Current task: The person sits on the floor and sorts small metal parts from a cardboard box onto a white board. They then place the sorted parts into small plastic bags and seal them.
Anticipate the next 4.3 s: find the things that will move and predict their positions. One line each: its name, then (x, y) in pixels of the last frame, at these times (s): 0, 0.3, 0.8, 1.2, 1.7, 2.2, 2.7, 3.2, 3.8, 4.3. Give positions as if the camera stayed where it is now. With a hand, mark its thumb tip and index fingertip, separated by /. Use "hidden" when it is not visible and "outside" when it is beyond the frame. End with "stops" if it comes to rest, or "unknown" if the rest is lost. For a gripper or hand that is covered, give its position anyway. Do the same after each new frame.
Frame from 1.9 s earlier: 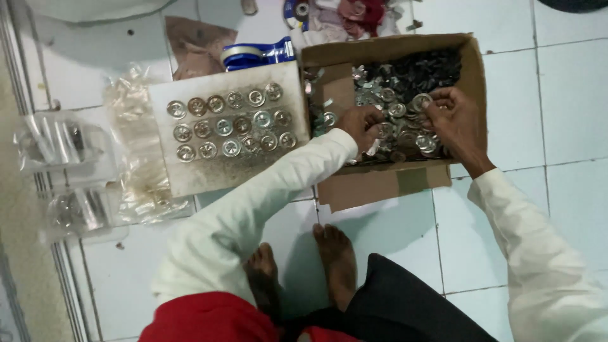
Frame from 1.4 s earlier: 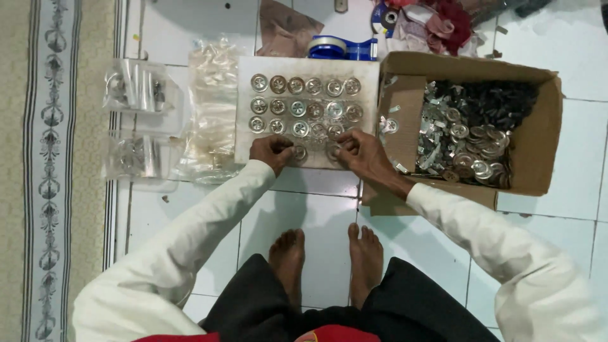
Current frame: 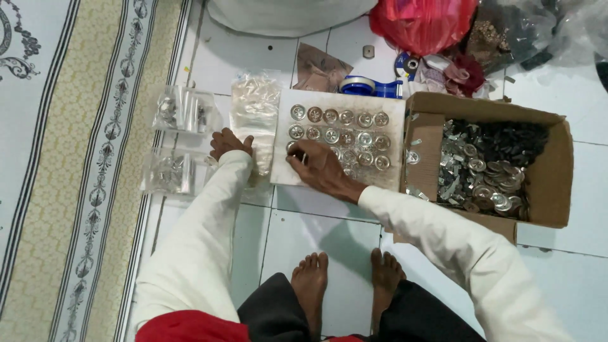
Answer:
small clear plastic bag: hidden (251, 140) (246, 120) (315, 127) (338, 98) (312, 127) (304, 85) (305, 96) (299, 106) (332, 117)
left hand: (250, 137)/(230, 136) (242, 149)/(228, 145) (229, 112)/(227, 112) (282, 128)/(286, 123) (247, 122)/(253, 103) (264, 85)/(257, 74) (307, 59)/(293, 47) (307, 76)/(295, 78) (292, 103)/(282, 91) (315, 106)/(313, 94)
right hand: (289, 157)/(287, 153) (270, 210)/(267, 208) (284, 181)/(283, 181) (344, 106)/(305, 116) (358, 101)/(360, 92) (351, 98)/(366, 83) (289, 114)/(301, 94) (295, 89)/(296, 78) (306, 96)/(308, 90) (356, 98)/(349, 95)

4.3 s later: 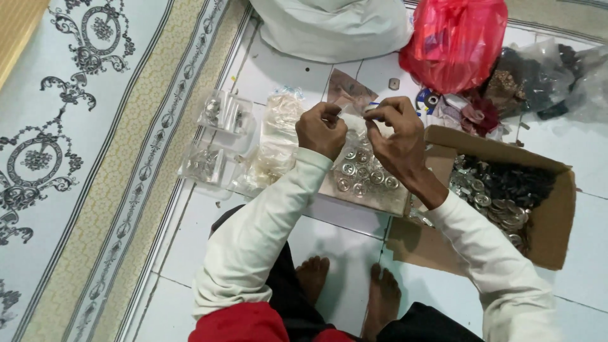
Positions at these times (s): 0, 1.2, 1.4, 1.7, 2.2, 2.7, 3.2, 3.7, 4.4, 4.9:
small clear plastic bag: (352, 133) (342, 141) (345, 144) (351, 152) (343, 146) (341, 145) (340, 144) (341, 134) (338, 130) (337, 129)
round silver metal disc: (381, 140) (381, 140) (381, 140) (381, 140) (381, 140) (381, 140) (385, 141) (359, 104) hidden hidden
left hand: (340, 122)/(340, 112) (345, 127)/(341, 124) (346, 140)/(340, 134) (340, 136)/(340, 132) (330, 132)/(329, 128) (327, 131)/(326, 128) (326, 129)/(325, 125) (328, 125)/(327, 123) (319, 118)/(318, 119) (320, 116)/(320, 119)
right hand: (373, 120)/(368, 117) (335, 146)/(336, 131) (341, 143)/(339, 138) (359, 138)/(357, 128) (397, 145)/(394, 133) (399, 148)/(399, 134) (382, 144)/(386, 137) (369, 106)/(369, 91) (367, 112)/(367, 101) (367, 137)/(373, 128)

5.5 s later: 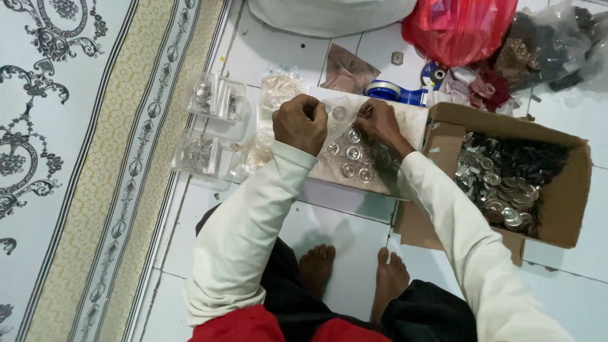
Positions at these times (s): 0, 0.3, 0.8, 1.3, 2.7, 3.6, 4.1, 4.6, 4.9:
small clear plastic bag: (339, 118) (338, 119) (334, 118) (325, 112) (330, 121) (330, 127) stops
round silver metal disc: (364, 112) (372, 72) hidden hidden hidden hidden hidden hidden hidden
round silver metal disc: (384, 142) (384, 142) (384, 142) (384, 142) (384, 142) (384, 142) (387, 140) (388, 140) (395, 133)
left hand: (320, 105)/(319, 108) (321, 105)/(322, 110) (315, 102)/(314, 103) (306, 103)/(305, 104) (312, 105)/(311, 105) stops
right hand: (353, 121)/(358, 114) (379, 65)/(386, 60) (358, 81)/(360, 75) (342, 109)/(343, 103) (366, 109)/(359, 101) (390, 146)/(391, 129) (388, 146)/(385, 130) (386, 143)/(386, 130) (389, 135)/(394, 124)

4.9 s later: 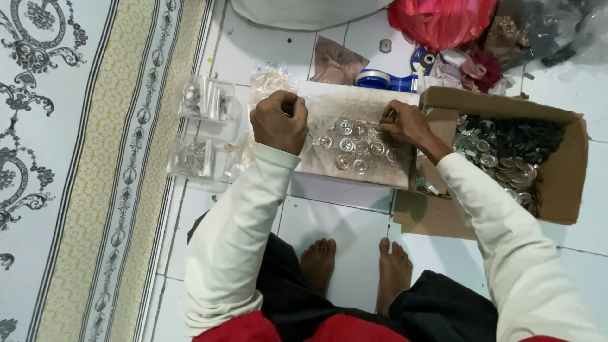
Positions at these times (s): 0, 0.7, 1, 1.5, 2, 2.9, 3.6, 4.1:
round silver metal disc: (346, 127) (346, 127) (346, 127) (346, 126) (355, 66) hidden hidden hidden
left hand: (299, 101)/(298, 102) (298, 101)/(298, 102) (297, 100)/(299, 102) (301, 100)/(300, 102) (299, 100)/(301, 106) (290, 98)/(291, 100) (283, 97)/(283, 100) (284, 96)/(285, 99)
right hand: (381, 125)/(385, 114) (355, 77)/(355, 76) (357, 137)/(355, 122) (343, 135)/(343, 121) (362, 61)/(364, 57) (329, 123)/(328, 109) (313, 124)/(314, 108) (311, 124)/(311, 114)

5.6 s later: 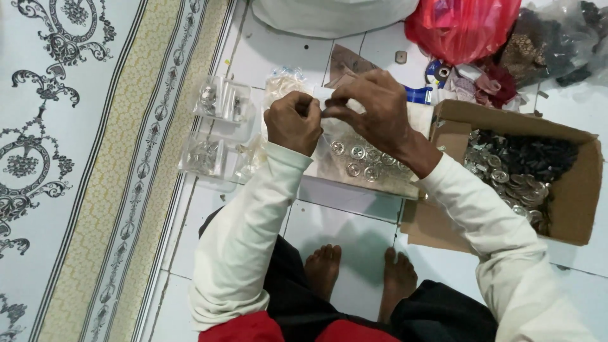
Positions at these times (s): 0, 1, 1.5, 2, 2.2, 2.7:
round silver metal disc: hidden hidden (322, 148) (338, 127) (359, 83) hidden
right hand: (323, 108)/(332, 98) (333, 151)/(337, 138) (317, 161)/(320, 153) (338, 134)/(335, 122) (368, 85)/(365, 69) (357, 94)/(345, 81)

